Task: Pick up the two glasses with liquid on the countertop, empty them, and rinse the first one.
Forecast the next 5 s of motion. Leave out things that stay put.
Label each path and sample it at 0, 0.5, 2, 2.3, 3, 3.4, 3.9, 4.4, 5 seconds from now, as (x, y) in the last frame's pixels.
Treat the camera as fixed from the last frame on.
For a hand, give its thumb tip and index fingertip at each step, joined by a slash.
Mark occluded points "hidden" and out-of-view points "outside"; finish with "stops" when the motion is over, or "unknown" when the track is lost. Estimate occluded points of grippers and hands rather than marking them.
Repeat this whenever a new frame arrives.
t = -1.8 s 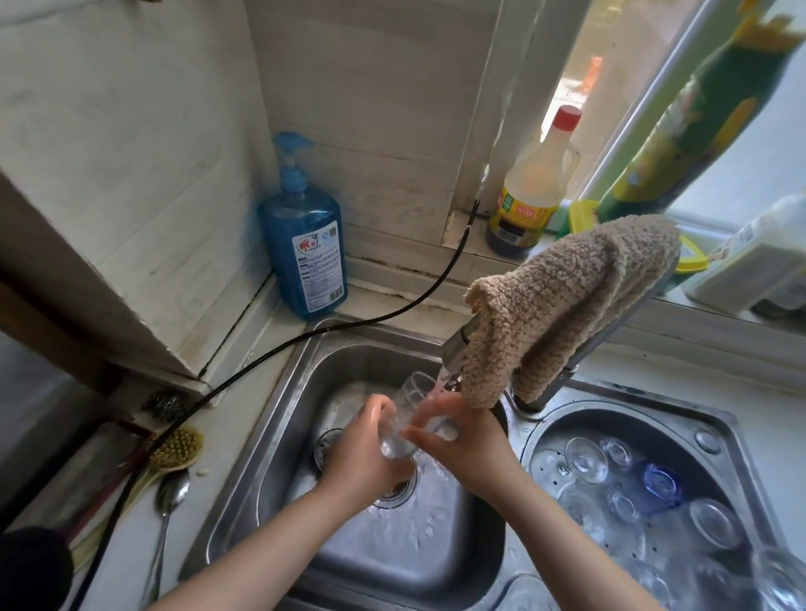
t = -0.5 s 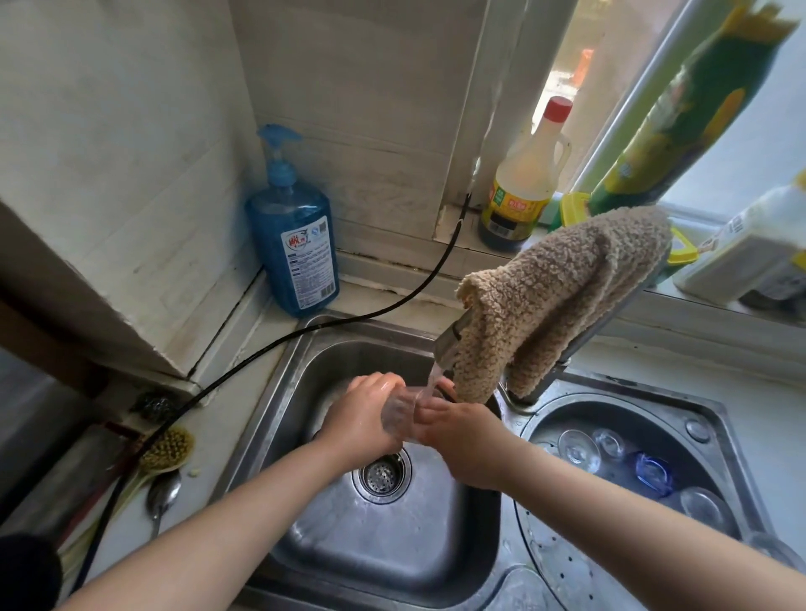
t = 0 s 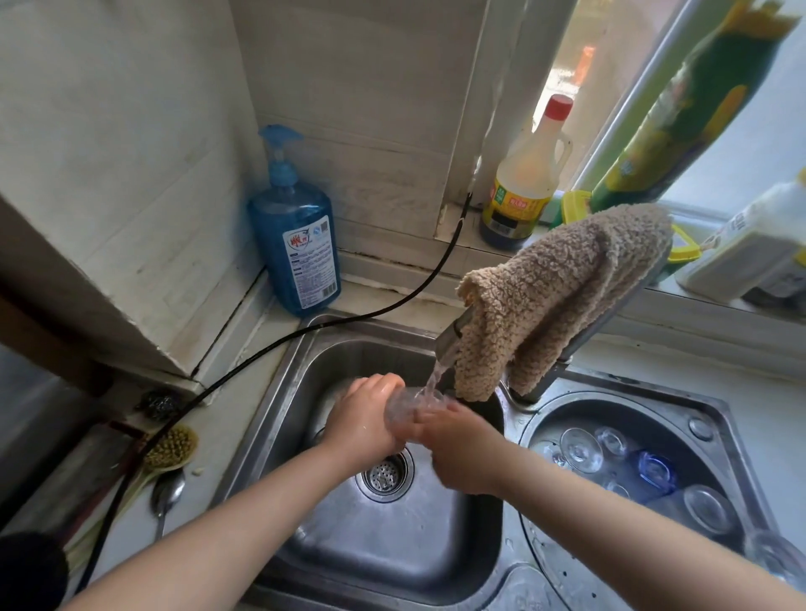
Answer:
clear glass tumbler: (413, 409) (420, 410) (421, 424) (416, 409) (426, 424) (422, 406) (417, 417) (402, 391) (416, 423)
left hand: (402, 430)/(403, 388) (410, 434)/(404, 391) (421, 370)/(439, 406) (414, 361)/(437, 399) (424, 372)/(396, 348) (424, 375)/(416, 371) (395, 359)/(434, 394) (379, 347)/(433, 386) (428, 384)/(432, 398)
right hand: (434, 444)/(384, 426) (382, 449)/(365, 422) (419, 387)/(422, 393) (421, 384)/(412, 389) (434, 384)/(407, 395) (432, 385)/(410, 401) (432, 374)/(406, 402) (399, 408)/(411, 358) (427, 408)/(405, 401)

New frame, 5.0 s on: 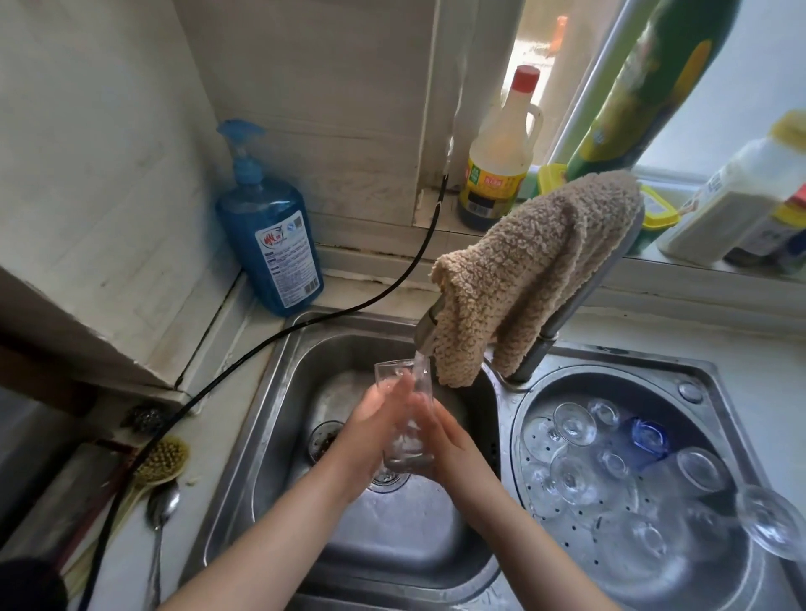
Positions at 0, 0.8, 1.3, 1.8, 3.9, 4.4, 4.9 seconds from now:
clear glass tumbler: (405, 413) (417, 393) (403, 412) (392, 407) (395, 398) (410, 390) (404, 401)
left hand: (413, 373)/(422, 386) (403, 359)/(433, 375) unknown
right hand: (414, 397)/(393, 392) (404, 398)/(422, 370) (383, 395)/(391, 395) (398, 374)/(396, 373) (403, 381)/(407, 379) (422, 405)/(417, 394) (417, 383)/(423, 373)

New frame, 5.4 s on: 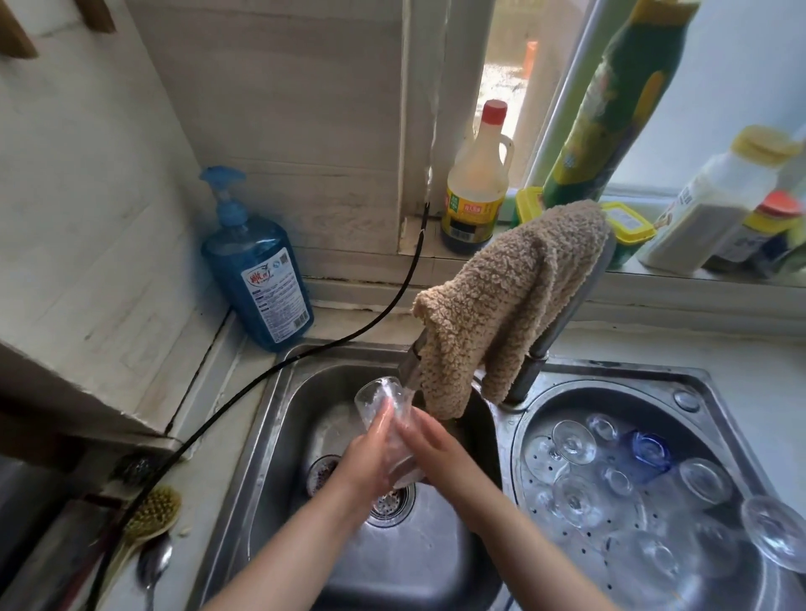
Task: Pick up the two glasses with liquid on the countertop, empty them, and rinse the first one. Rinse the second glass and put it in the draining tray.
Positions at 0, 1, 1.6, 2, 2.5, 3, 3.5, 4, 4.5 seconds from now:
clear glass tumbler: (392, 428) (648, 555) (680, 490) (676, 491) (659, 494) (653, 498) (663, 489) stops
glass cup with black holder and handle: (324, 476) (324, 476) (324, 476) (324, 476) (324, 476) (324, 476) (324, 476) (338, 479) (356, 488)
left hand: (395, 400)/(427, 421) (551, 507)/(535, 533) (632, 515)/(635, 474) (619, 520)/(626, 482) (608, 522)/(616, 483) (616, 520)/(623, 475) (461, 587)/(454, 532) (316, 519)/(306, 482) (311, 529)/(297, 499)
right hand: (390, 421)/(389, 429) (638, 602)/(673, 550) (671, 498)/(687, 460) (684, 505)/(683, 467) (666, 496)/(652, 464) (657, 490)/(641, 450) (508, 523)/(513, 525) (349, 483)/(355, 452) (356, 513)/(357, 509)

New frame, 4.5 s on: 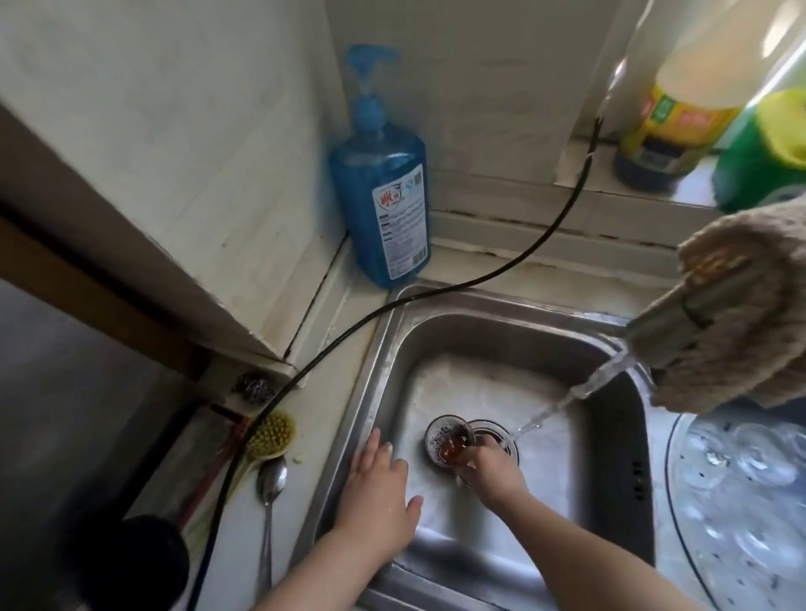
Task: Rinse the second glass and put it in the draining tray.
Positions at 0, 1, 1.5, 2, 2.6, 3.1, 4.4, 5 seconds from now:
glass cup with black holder and handle: (450, 442) (540, 412) (557, 420) (539, 418) (539, 417) (532, 419) (527, 425) (550, 416)
left hand: (421, 484)/(404, 448) (571, 480)/(534, 392) (567, 467)/(547, 393) (563, 471)/(537, 380) (559, 470)/(536, 379) (549, 472)/(532, 385) (553, 490)/(528, 421) (550, 354)/(562, 384)
right hand: (457, 471)/(456, 467) (552, 450)/(558, 450) (527, 428)/(515, 403) (570, 463)/(527, 391) (568, 478)/(524, 398) (554, 465)/(516, 402) (557, 452)/(538, 445) (589, 400)/(567, 395)

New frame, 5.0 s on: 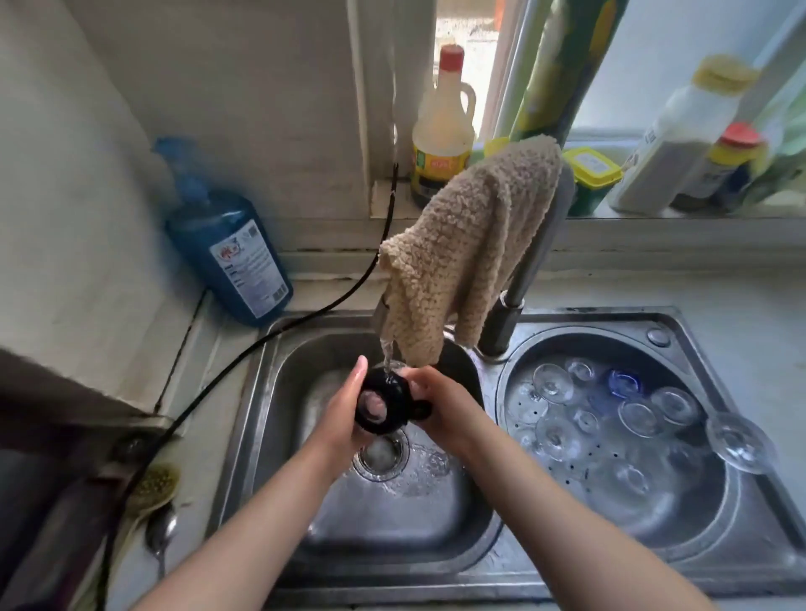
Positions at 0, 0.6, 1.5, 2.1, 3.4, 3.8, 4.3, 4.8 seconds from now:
glass cup with black holder and handle: (384, 401) (387, 402) (392, 407) (396, 383) (388, 392) (380, 400) (393, 396) (382, 387)
left hand: (372, 354)/(396, 375) (369, 379)/(376, 378) (373, 376)/(393, 382) (373, 353)/(381, 348) (404, 410)/(372, 352) (400, 421)/(364, 365) (413, 419)/(385, 365) (382, 400)/(366, 353)
right hand: (401, 381)/(391, 381) (383, 377)/(383, 386) (369, 406)/(375, 387) (406, 361)/(392, 380) (362, 421)/(371, 402) (375, 422)/(388, 440) (379, 374)/(375, 377) (361, 391)/(366, 415)

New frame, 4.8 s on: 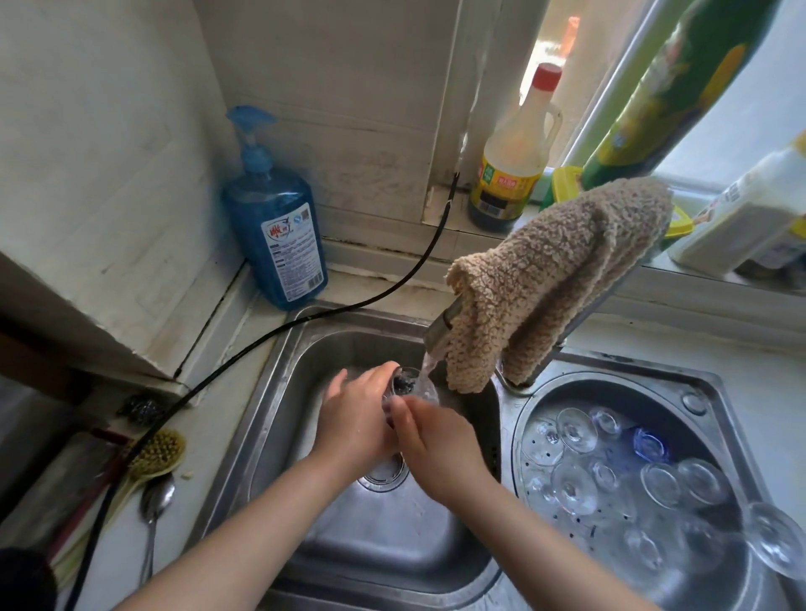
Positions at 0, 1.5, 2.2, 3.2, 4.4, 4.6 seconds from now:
glass cup with black holder and handle: (409, 396) (415, 408) (397, 384) (395, 406) (406, 401) (403, 393)
left hand: (408, 409)/(397, 356) (407, 385)/(385, 356) (414, 360)/(407, 360) (375, 370)/(412, 392) (425, 425)/(382, 348) (422, 435)/(408, 366)
right hand: (390, 397)/(387, 421) (429, 383)/(399, 381) (409, 370)/(390, 379) (400, 447)/(395, 437) (391, 384)/(384, 392) (384, 404)/(376, 405)

